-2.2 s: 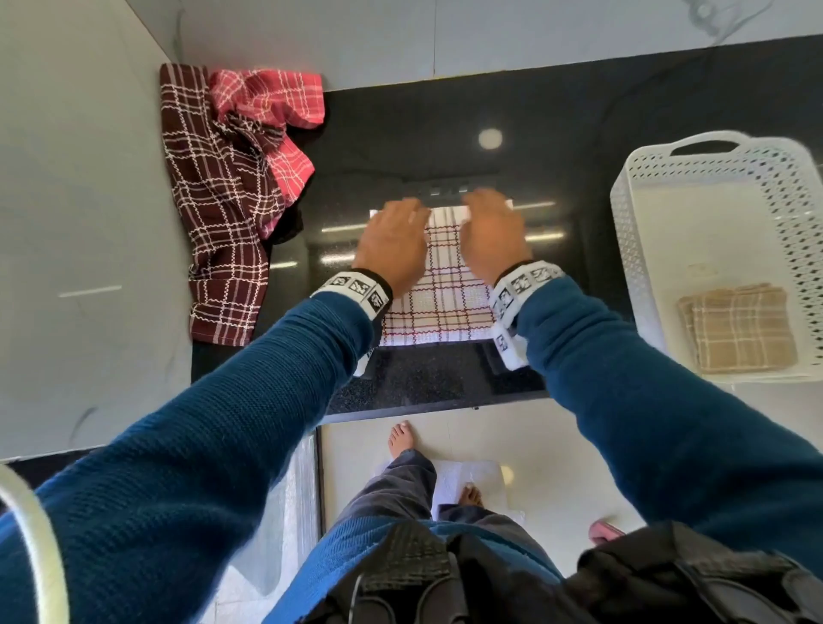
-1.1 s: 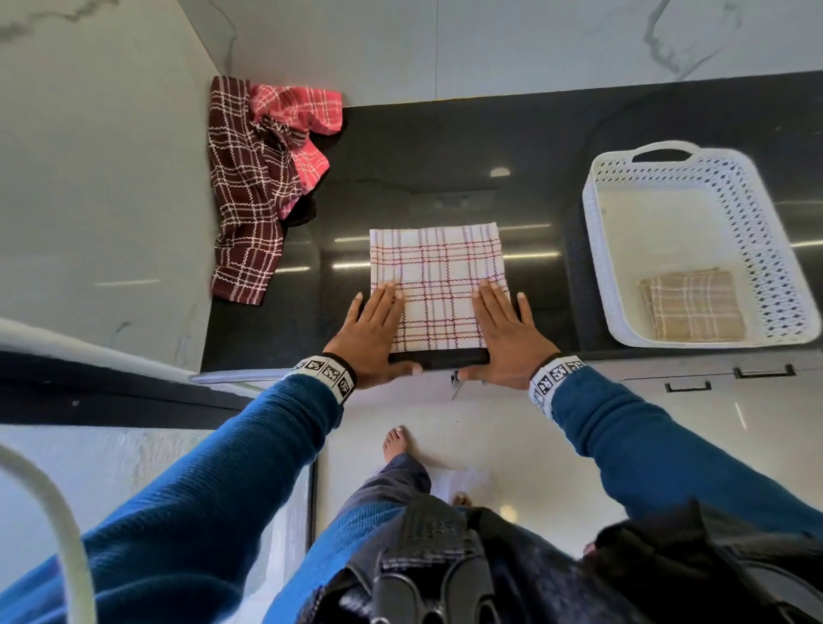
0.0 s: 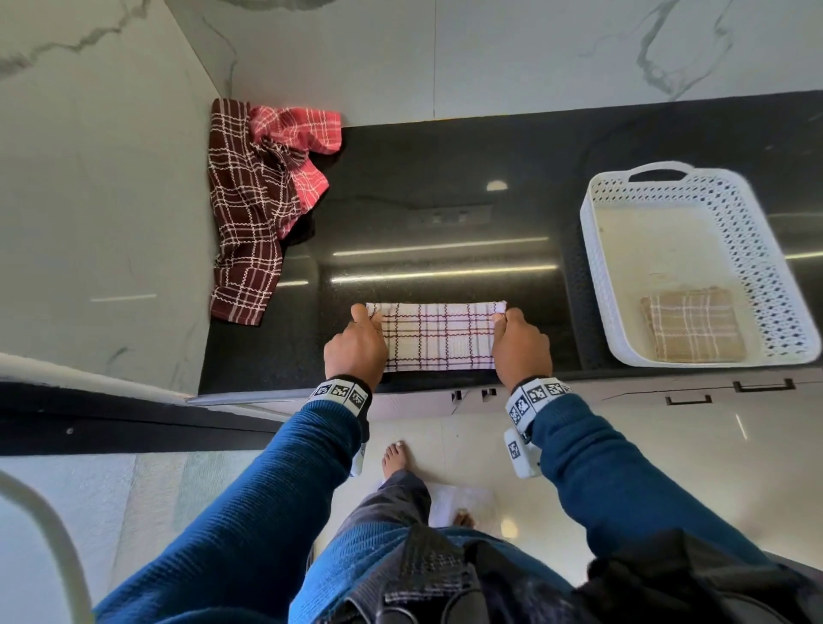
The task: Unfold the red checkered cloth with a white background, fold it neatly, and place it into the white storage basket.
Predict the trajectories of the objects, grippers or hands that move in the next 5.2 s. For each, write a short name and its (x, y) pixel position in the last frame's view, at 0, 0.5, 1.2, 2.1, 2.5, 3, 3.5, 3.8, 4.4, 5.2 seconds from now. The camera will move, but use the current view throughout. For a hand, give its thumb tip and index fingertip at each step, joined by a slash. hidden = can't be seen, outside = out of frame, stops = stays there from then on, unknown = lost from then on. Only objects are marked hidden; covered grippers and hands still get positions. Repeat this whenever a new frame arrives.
white cloth with red checks: (437, 336) (433, 333) (417, 336) (417, 320) (417, 313) (417, 307) (419, 303) (423, 307) (614, 248) (671, 262)
left hand: (375, 315)/(368, 324) (409, 345)/(392, 304) (382, 368)/(407, 318) (398, 329)/(398, 324) (390, 304)/(386, 310) (406, 311)/(392, 281) (408, 304)/(390, 269) (408, 302)/(389, 302) (587, 232)/(592, 241) (644, 264)/(633, 270)
right hand: (500, 316)/(504, 328) (449, 342)/(460, 301) (427, 386)/(449, 352) (438, 328)/(434, 320) (443, 293)/(448, 308) (435, 313)/(447, 274) (429, 317)/(456, 271) (446, 319)/(451, 318) (630, 246)/(622, 239) (695, 261)/(695, 259)

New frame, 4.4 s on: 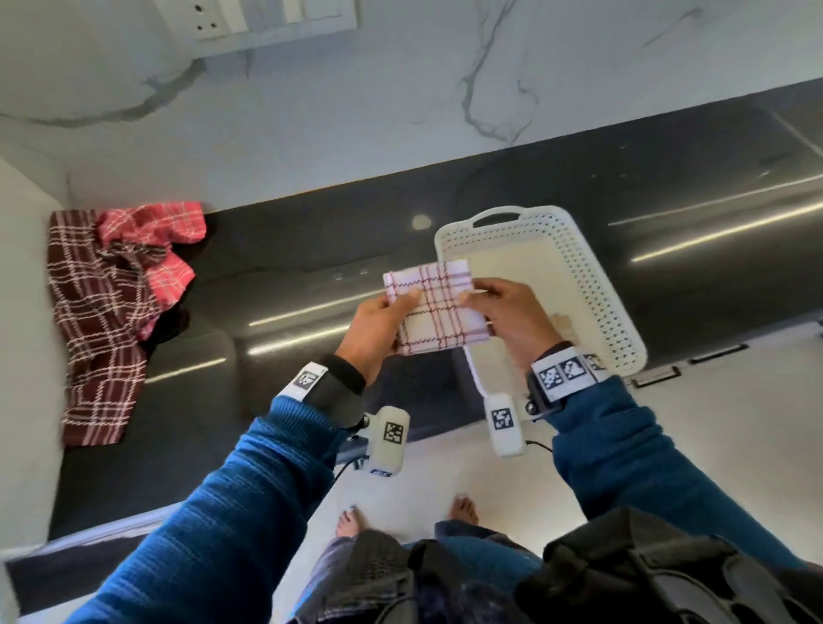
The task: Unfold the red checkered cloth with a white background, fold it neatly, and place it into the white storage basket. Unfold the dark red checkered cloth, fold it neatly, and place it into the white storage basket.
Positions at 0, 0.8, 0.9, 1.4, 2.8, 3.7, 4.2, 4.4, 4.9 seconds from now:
white cloth with red checks: (436, 306) (518, 296) stops
dark red checkered cloth: (98, 324) (98, 324) (98, 324) (98, 324) (162, 358) (223, 281) (131, 103) (180, 192) (296, 387)
left hand: (405, 298)/(417, 302) (497, 302)/(491, 308) (497, 303)/(497, 311) (297, 293)/(284, 280) (183, 350)/(205, 324) (102, 254)/(93, 253) outside outside (164, 540)/(187, 521)
right hand: (452, 301)/(448, 294) (540, 290)/(542, 288) (542, 292)/(548, 292) (343, 309)/(353, 288) (222, 341)/(213, 338) (310, 203)/(315, 203) outside (378, 109)/(356, 88) (453, 442)/(438, 436)

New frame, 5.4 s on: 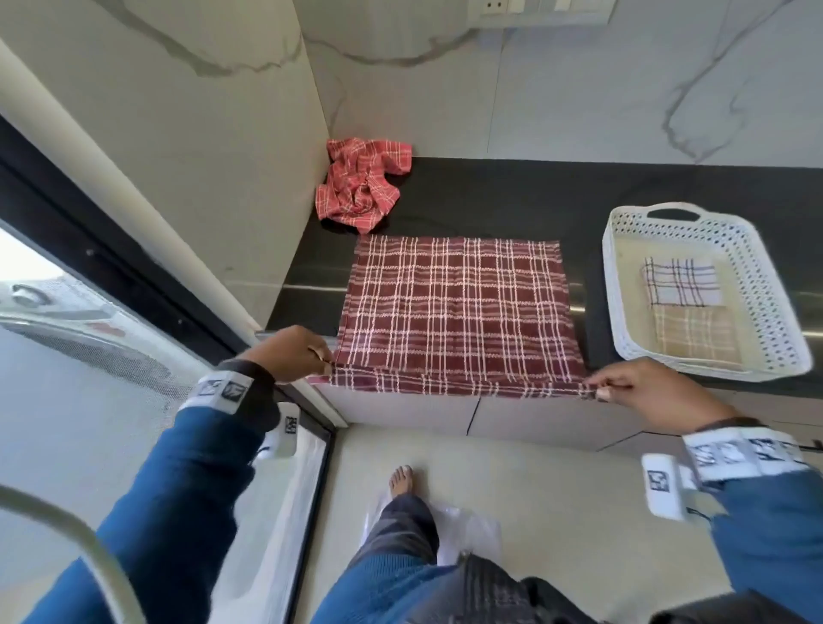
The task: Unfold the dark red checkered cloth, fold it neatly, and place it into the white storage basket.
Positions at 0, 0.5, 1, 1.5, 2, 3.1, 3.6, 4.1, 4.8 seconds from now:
dark red checkered cloth: (458, 313) (453, 297) (450, 303) (452, 296) (448, 295) (443, 293) (458, 260) (463, 258) (467, 291)
left hand: (329, 367)/(335, 368) (350, 237)/(355, 240) (361, 245)/(365, 246) (446, 274)/(449, 258) (394, 276)/(388, 252) (376, 276)/(382, 264) (413, 314)/(418, 307) (408, 348)/(404, 325) (402, 363)/(409, 360)
right hand: (597, 394)/(580, 387) (564, 252)/(560, 252) (566, 266)/(559, 266) (451, 278)/(463, 255) (514, 279)/(542, 259) (470, 302)/(486, 298) (472, 251)/(475, 226) (474, 374)/(488, 340) (521, 380)/(513, 378)

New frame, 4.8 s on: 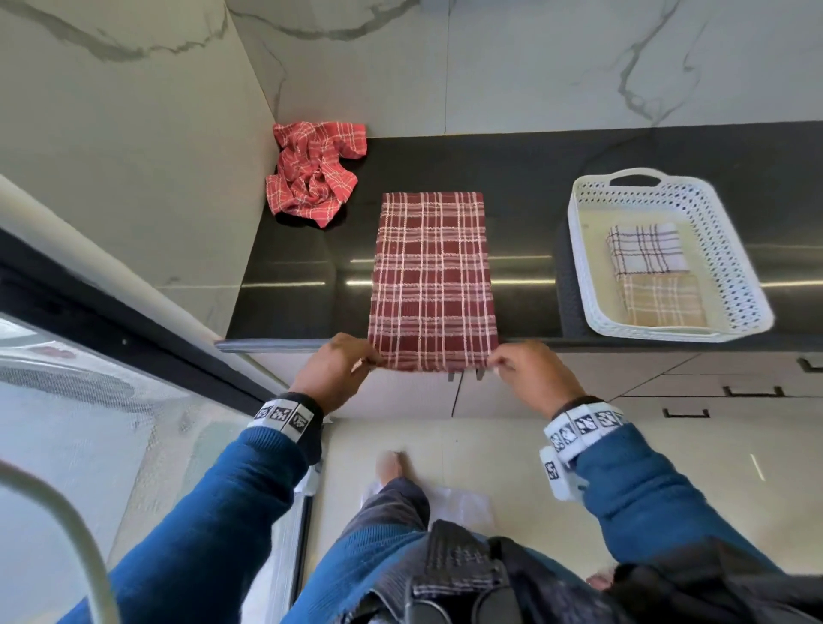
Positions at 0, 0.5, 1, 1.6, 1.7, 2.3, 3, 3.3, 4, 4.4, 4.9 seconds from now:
dark red checkered cloth: (433, 279) (431, 272) (437, 278) (434, 272) (431, 270) (434, 269) (436, 306) (439, 305) (436, 308) (430, 307) (432, 297)
left hand: (373, 361)/(380, 357) (369, 233)/(375, 220) (397, 222)/(400, 223) (391, 222)/(391, 210) (413, 247)/(424, 224) (414, 293)/(411, 264) (384, 355)/(403, 330) (382, 294)/(375, 304) (384, 288)/(370, 285) (404, 318)/(395, 282) (402, 332)/(420, 286)
right hand: (496, 366)/(488, 365) (508, 248)/(501, 239) (502, 231)/(498, 230) (485, 236)/(489, 223) (450, 258)/(458, 235) (438, 299)/(463, 265) (497, 357)/(481, 331) (500, 295)/(500, 302) (488, 293)/(501, 291) (450, 319)/(455, 288) (429, 342)/(446, 312)

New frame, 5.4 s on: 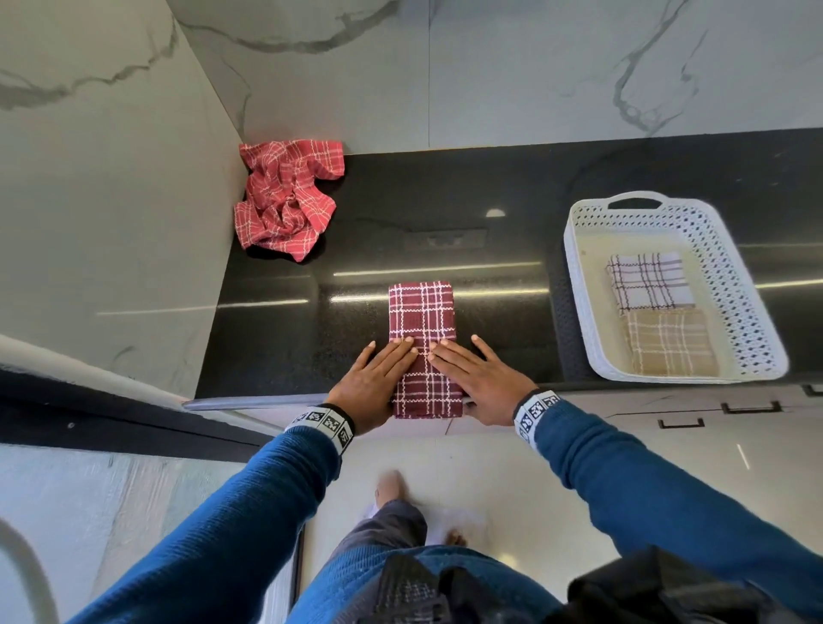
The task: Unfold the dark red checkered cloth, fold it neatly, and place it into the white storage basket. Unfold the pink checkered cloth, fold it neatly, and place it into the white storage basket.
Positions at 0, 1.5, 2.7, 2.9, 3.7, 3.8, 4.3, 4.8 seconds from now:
dark red checkered cloth: (424, 349) (422, 315) (663, 266) (657, 274) stops
pink checkered cloth: (285, 198) (285, 198) (285, 198) (285, 198) (285, 198) (287, 197) (332, 253) (331, 259)
left hand: (407, 406)/(415, 350) (405, 324)/(388, 289) (636, 260)/(628, 263) (628, 274)/(618, 280) (326, 255)/(314, 230) (322, 266)/(315, 240) (361, 334)/(362, 341) (345, 246)/(348, 259)
right hand: (454, 414)/(433, 354) (444, 323)/(465, 297) (694, 260)/(688, 257) (687, 268)/(686, 262) (401, 281)/(415, 262) (399, 293)/(413, 266) (402, 264)/(408, 257) (381, 239)/(378, 229)

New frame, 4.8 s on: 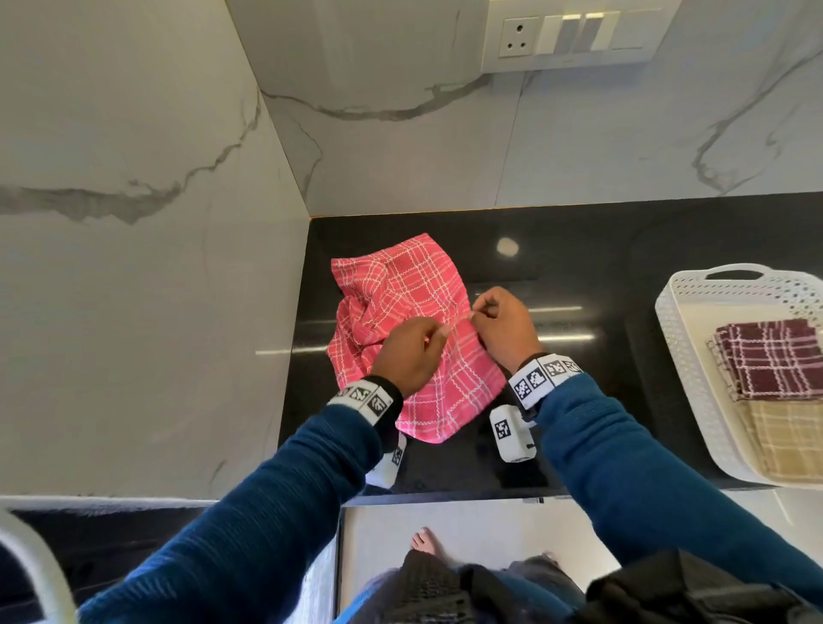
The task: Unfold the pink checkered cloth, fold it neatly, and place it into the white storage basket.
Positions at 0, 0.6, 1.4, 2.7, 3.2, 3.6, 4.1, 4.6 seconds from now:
pink checkered cloth: (411, 335) (400, 342) (450, 287) (495, 388) (511, 458) (489, 401) (477, 392) (478, 389)
left hand: (445, 332)/(442, 342) (438, 342)/(446, 341) (337, 238)/(341, 246) (372, 512)/(382, 502) (352, 570)/(352, 577) (346, 357)/(356, 359) (358, 334)/(363, 339) (462, 361)/(459, 333)
right hand: (475, 318)/(475, 310) (467, 332)/(452, 304) (573, 223)/(574, 230) (650, 494)/(640, 493) (717, 556)/(713, 561) (641, 345)/(634, 346) (604, 330)/(592, 330) (489, 365)/(493, 334)

